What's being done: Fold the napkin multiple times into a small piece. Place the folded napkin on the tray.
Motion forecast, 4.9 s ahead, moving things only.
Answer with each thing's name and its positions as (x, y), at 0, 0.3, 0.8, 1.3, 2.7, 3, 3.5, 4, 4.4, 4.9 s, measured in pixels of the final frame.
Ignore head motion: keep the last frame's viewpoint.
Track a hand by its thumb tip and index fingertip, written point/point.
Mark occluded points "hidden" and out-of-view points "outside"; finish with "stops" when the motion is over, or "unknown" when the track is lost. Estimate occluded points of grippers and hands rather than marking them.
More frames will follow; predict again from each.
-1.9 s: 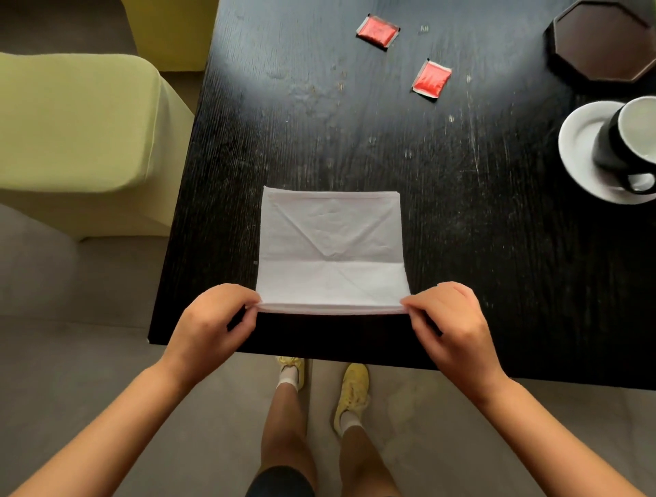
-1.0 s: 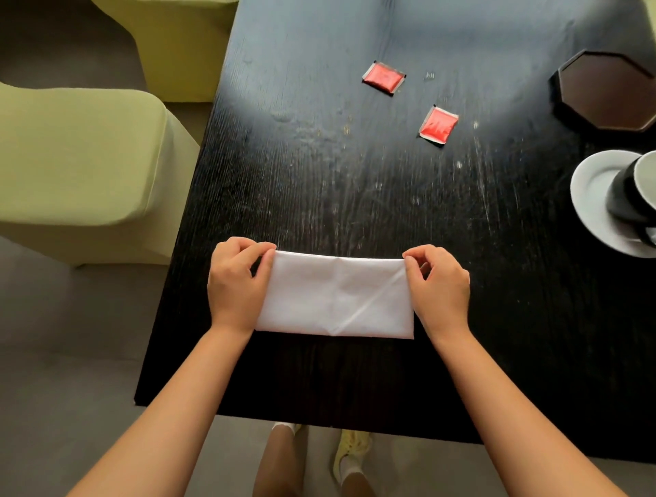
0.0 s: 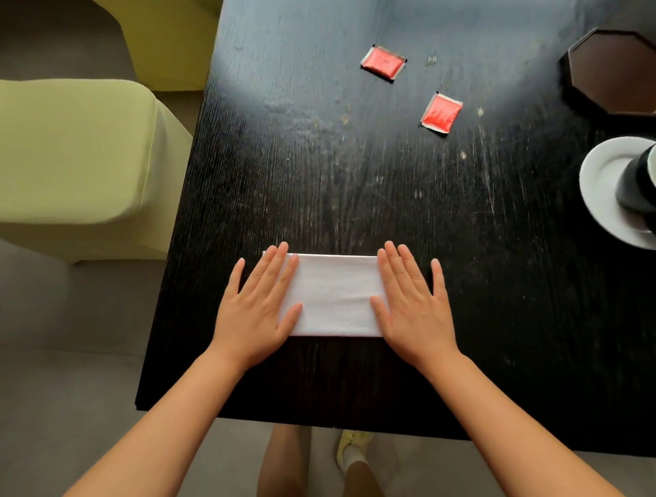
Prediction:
white cloth napkin: (335, 295) (337, 295) (334, 295) (335, 296) (288, 295) (290, 294) (292, 295) (293, 297) (414, 286) hidden
left hand: (295, 302)/(287, 256) (284, 299)/(272, 253) (368, 307)/(347, 258) (371, 312)/(340, 264) (280, 302)/(279, 261) (286, 303)/(284, 261) (259, 292)/(258, 282) (266, 302)/(276, 289) (370, 282)/(387, 262) unknown
right hand: (377, 294)/(388, 251) (389, 285)/(413, 246) (417, 304)/(431, 279) (400, 299)/(404, 299) (295, 300)/(303, 258) (295, 300)/(303, 259) (333, 288)/(333, 278) (335, 296)/(333, 287) (468, 292)/(473, 275) outside

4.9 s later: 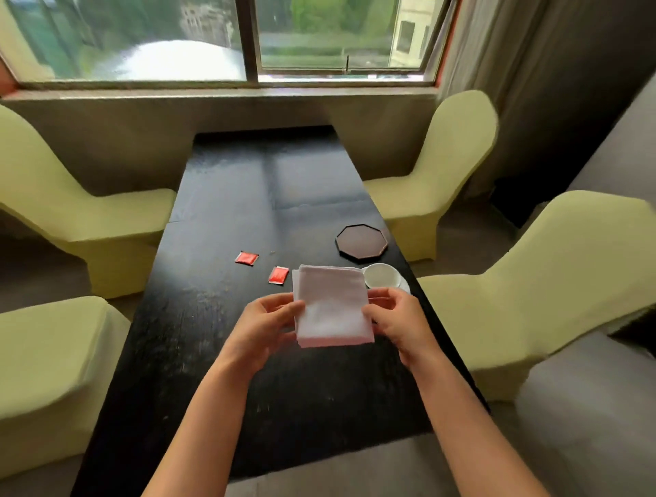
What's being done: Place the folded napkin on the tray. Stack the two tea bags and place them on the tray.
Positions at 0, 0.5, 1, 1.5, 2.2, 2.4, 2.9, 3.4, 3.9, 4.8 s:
white cloth napkin: (332, 305) (369, 250) (373, 223) (365, 219) (357, 233) (357, 231) (357, 234) (353, 229) stops
left hand: (303, 303)/(311, 299) (344, 253)/(355, 245) (352, 226)/(356, 217) (351, 219)/(353, 207) (344, 230)/(343, 224) (347, 229)/(340, 216) (355, 238)/(347, 224) (343, 214)/(335, 215) (284, 212)/(271, 213) (228, 258)/(225, 249)
right hand: (361, 309)/(360, 292) (396, 251)/(397, 237) (392, 224)/(391, 213) (381, 218)/(376, 210) (372, 228)/(367, 222) (372, 230)/(369, 220) (365, 235)/(363, 222) (357, 211)/(353, 206) (307, 208)/(303, 204) (281, 251)/(275, 245)

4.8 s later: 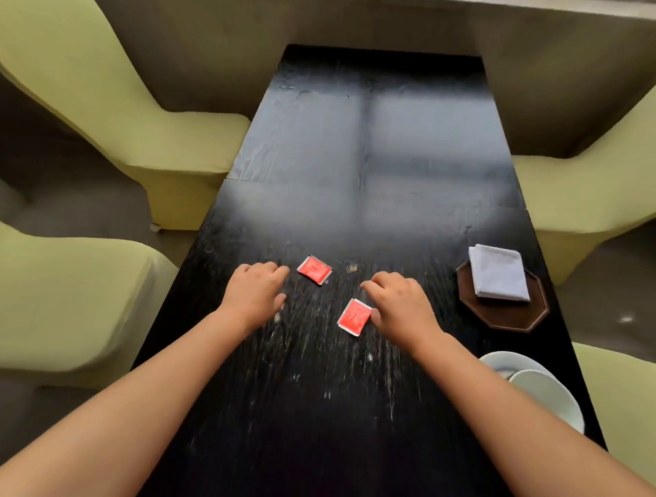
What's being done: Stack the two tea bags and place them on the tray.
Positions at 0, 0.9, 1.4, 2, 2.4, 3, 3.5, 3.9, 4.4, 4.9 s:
red tea bag packet: (315, 270) (317, 273) (306, 284) (290, 320) (300, 344) hidden hidden hidden hidden hidden
red tea bag packet: (355, 317) (354, 318) (351, 320) (343, 323) (324, 345) (326, 358) (374, 392) (427, 405) (554, 393) (620, 360)
left hand: (286, 289)/(286, 269) (314, 276)/(314, 258) (297, 278)/(301, 275) (284, 327)/(280, 302) (300, 349)/(306, 331) (326, 373)/(324, 363) (354, 377)/(361, 375) (403, 384)/(416, 390) (521, 375)/(536, 379) (594, 353)/(616, 355)
right hand: (373, 304)/(365, 287) (364, 320)/(353, 316) (368, 327)/(361, 325) (356, 320)/(346, 321) (335, 335)/(327, 338) (339, 373)/(338, 371) (393, 394)/(392, 389) (448, 401)/(452, 400) (578, 386)/(584, 390) (636, 362)/(639, 357)

